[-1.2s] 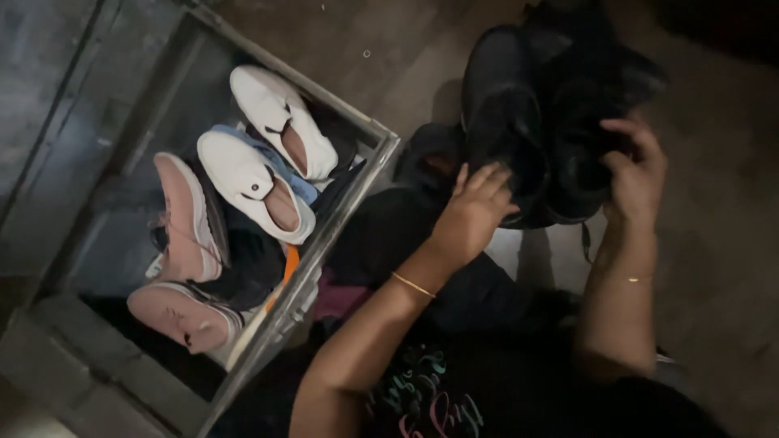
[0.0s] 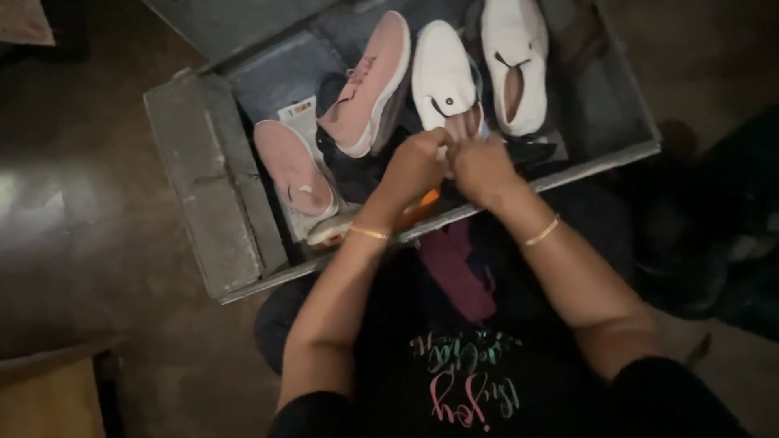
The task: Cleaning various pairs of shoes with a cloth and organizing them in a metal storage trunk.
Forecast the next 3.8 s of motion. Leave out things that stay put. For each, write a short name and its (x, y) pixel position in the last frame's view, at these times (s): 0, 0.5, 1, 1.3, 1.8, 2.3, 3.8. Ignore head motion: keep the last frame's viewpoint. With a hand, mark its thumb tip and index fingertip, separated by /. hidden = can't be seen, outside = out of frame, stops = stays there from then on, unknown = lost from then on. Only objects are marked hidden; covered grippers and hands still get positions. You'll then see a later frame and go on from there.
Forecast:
white loafer with black button: (446, 88) (431, 104) (449, 181) (461, 183) (415, 279) (304, 260) (353, 252)
maroon cloth: (456, 270) (456, 270) (456, 270) (456, 270) (456, 270) (433, 273) (342, 198)
left hand: (447, 153)/(444, 133) (450, 170)/(456, 137) (460, 302)/(437, 300) (443, 295)/(418, 250) (372, 341)/(391, 263) (239, 332)/(276, 260) (288, 273)/(323, 226)
right hand: (458, 156)/(461, 150) (470, 160)/(485, 150) (514, 102)/(445, 99) (513, 180)/(442, 112) (469, 321)/(408, 199) (418, 346)/(383, 315) (325, 257)/(298, 247)

